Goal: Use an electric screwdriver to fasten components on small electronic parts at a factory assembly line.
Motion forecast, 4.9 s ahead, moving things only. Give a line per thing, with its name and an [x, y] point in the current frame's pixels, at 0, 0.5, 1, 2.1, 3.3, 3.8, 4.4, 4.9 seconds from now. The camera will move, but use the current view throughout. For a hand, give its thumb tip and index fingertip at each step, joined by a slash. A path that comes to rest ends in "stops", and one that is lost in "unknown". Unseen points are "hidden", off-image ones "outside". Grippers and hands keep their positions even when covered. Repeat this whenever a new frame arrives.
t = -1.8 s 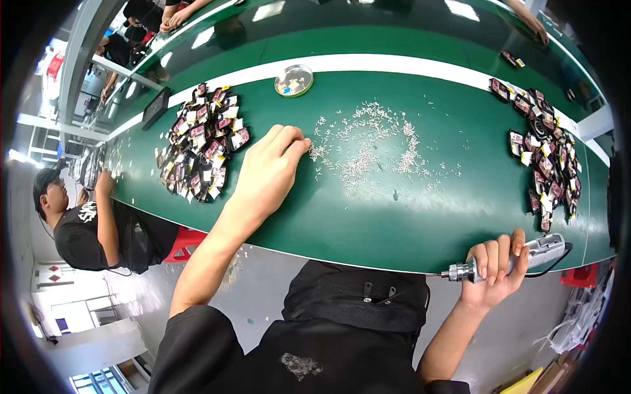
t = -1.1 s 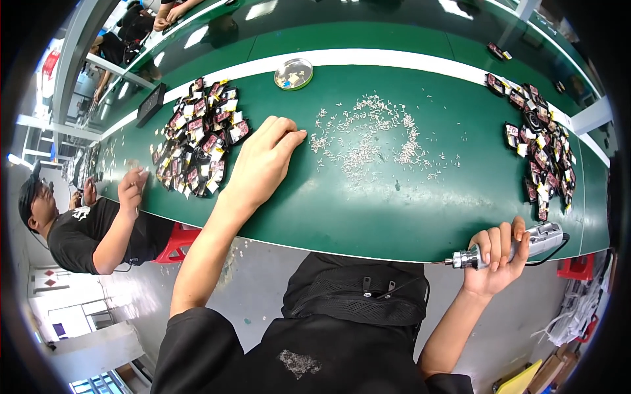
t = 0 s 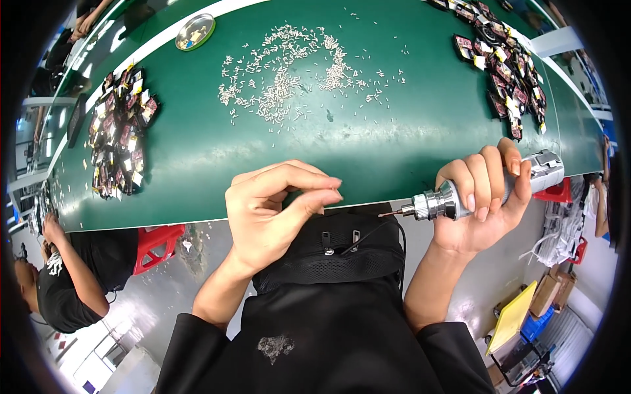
silver electric screwdriver: [483, 189] [478, 212] [485, 211] [497, 175] [487, 217] [490, 206] [526, 177] [518, 170]
small black electronic part with battery: [439, 4] [439, 4] [439, 4] [439, 4] [442, 165] [445, 174] [442, 179] [443, 181]
tiny silver screw: [338, 189] [359, 218] [377, 215] [403, 179] [397, 234] [427, 204] [457, 169] hidden
left hand: [323, 186]/[332, 182] [352, 211]/[363, 223] [365, 205]/[364, 215] [406, 35]/[402, 22] [423, 166]/[443, 151] [415, 182]/[439, 163] [400, 187]/[432, 165] [401, 189]/[431, 166]
right hand: [531, 163]/[520, 171] [555, 188]/[538, 190] [552, 191]/[536, 192] [517, 162]/[506, 158] [489, 208]/[480, 210] [490, 199]/[481, 201] [573, 170]/[553, 161] [565, 153]/[542, 153]

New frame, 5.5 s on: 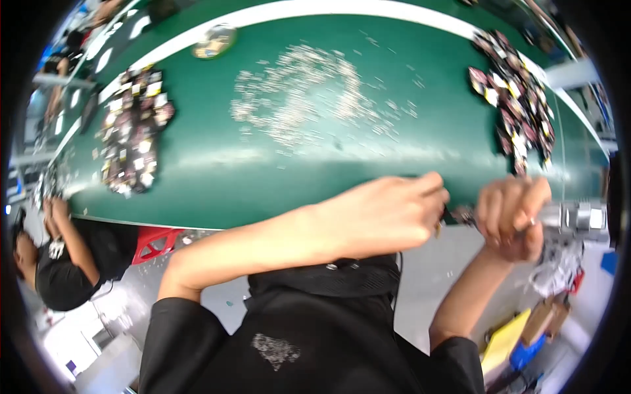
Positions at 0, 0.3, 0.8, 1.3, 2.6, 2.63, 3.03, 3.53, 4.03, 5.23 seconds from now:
silver electric screwdriver: [532, 217] [522, 224] [484, 203] [486, 203] [479, 236] [479, 236] [490, 215] [473, 206] [476, 224] [483, 250]
small black electronic part with battery: [442, 217] [182, 158] hidden hidden hidden hidden hidden hidden hidden hidden
small black electronic part with battery: outside outside outside outside hidden hidden hidden outside [382, 148] [383, 210]
tiny silver screw: hidden hidden hidden hidden [365, 230] [367, 229] [375, 209] [369, 216] [373, 237] [378, 247]
left hand: [410, 226]/[426, 209] [215, 175]/[202, 141] [166, 113]/[161, 94] [247, 85]/[247, 78] [362, 230]/[359, 230] [363, 229]/[360, 228] [321, 172]/[329, 160] outside [348, 165]/[380, 127] [354, 227]/[372, 203]
right hand: [538, 224]/[531, 213] [551, 220]/[538, 217] [502, 184]/[490, 189] [501, 188]/[490, 193] [546, 223]/[532, 220] [545, 223]/[530, 220] [536, 193]/[521, 191] [488, 187]/[476, 191] [486, 211]/[475, 214] [521, 250]/[500, 241]

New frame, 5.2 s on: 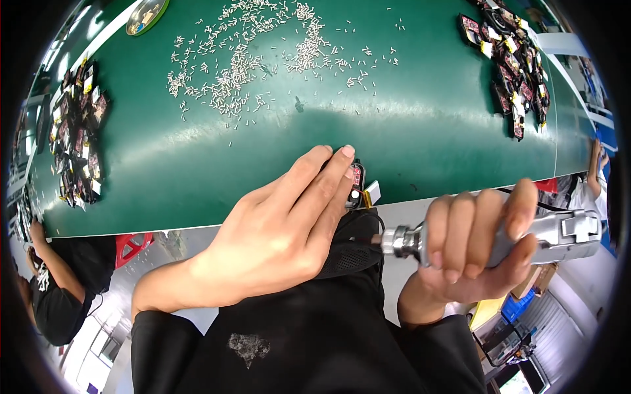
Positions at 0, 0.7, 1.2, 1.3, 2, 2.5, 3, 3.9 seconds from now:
silver electric screwdriver: [493, 239] [481, 183] [498, 168] [506, 197] [462, 166] [467, 170] [467, 171] [474, 230]
tiny silver screw: hidden hidden hidden hidden hidden hidden [175, 53] [317, 226]
left hand: [322, 207]/[341, 175] [320, 213]/[341, 179] [324, 210]/[341, 175] [322, 217]/[335, 184] [88, 123]/[80, 106] [175, 62]/[172, 52] [167, 64]/[169, 51] [304, 217]/[318, 221]
right hand: [540, 241]/[515, 229] [551, 160]/[511, 170] [491, 170]/[477, 157] [494, 219]/[483, 185] [472, 143]/[459, 148] [478, 151]/[465, 155] [478, 149]/[465, 154] [562, 211]/[549, 206]

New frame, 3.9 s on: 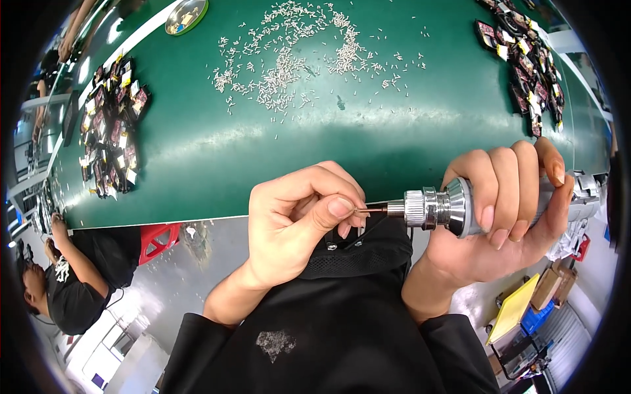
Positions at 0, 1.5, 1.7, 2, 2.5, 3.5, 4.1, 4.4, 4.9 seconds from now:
silver electric screwdriver: [498, 207] [486, 169] [486, 169] [490, 189] [454, 210] [508, 169] [498, 171] [491, 151] [531, 179]
small black electronic part with battery: hidden outside outside [380, 104] [378, 151] [383, 180] [388, 184] [384, 177] [238, 147]
tiny silver screw: [358, 210] [359, 202] [363, 205] [368, 224] [333, 258] [390, 166] hidden hidden hidden
left hand: [348, 200]/[359, 206] outside outside [354, 134]/[379, 89] [352, 159]/[372, 137] [348, 194]/[371, 162] [351, 197]/[375, 164] [349, 194]/[373, 162] [251, 161]/[248, 119]
right hand: [572, 184]/[559, 179] [490, 148]/[479, 155] [493, 152]/[480, 153] [494, 173]/[483, 175] [440, 205]/[434, 205] [571, 155]/[534, 143] [560, 148]/[521, 151] [523, 138]/[486, 140] [565, 188]/[547, 175]

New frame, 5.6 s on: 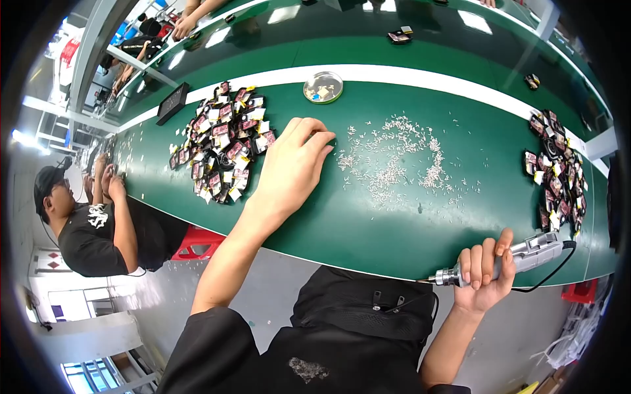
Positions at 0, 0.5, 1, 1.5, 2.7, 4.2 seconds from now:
silver electric screwdriver: [503, 262] [503, 264] [500, 284] [501, 279] [497, 270] [486, 307]
small black electronic part with battery: [399, 36] [399, 36] hidden hidden [387, 51] [441, 266]
tiny silver screw: hidden [349, 180] [416, 269] [424, 272] [413, 277] hidden
left hand: [325, 149]/[328, 136] [343, 173]/[343, 179] [410, 267]/[411, 267] [415, 267]/[414, 265] [386, 61]/[385, 47] [413, 272]/[433, 259]
right hand: [511, 248]/[502, 253] [514, 250]/[504, 254] [548, 276]/[536, 273] [544, 268]/[533, 266] [503, 256]/[493, 260] [486, 304]/[482, 301]

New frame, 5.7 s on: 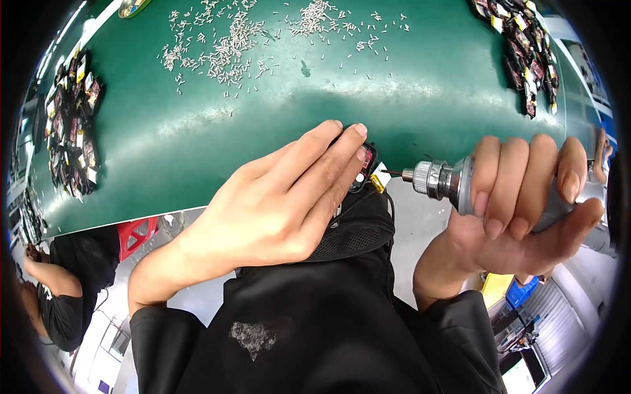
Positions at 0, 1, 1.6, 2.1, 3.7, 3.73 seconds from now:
silver electric screwdriver: [513, 192] [508, 169] [539, 169] [480, 139] [509, 194] [509, 195]
small black electronic part with battery: [366, 165] [372, 161] [94, 133] hidden hidden hidden
left hand: [317, 181]/[348, 148] [329, 176]/[351, 149] [111, 156]/[85, 136] [118, 84]/[111, 62] [328, 188]/[328, 189] [329, 187]/[327, 188]
right hand: [602, 217]/[570, 192] [568, 161]/[517, 151] [566, 168]/[548, 154] [489, 115]/[476, 118] [590, 182]/[579, 175] [590, 187]/[579, 179]

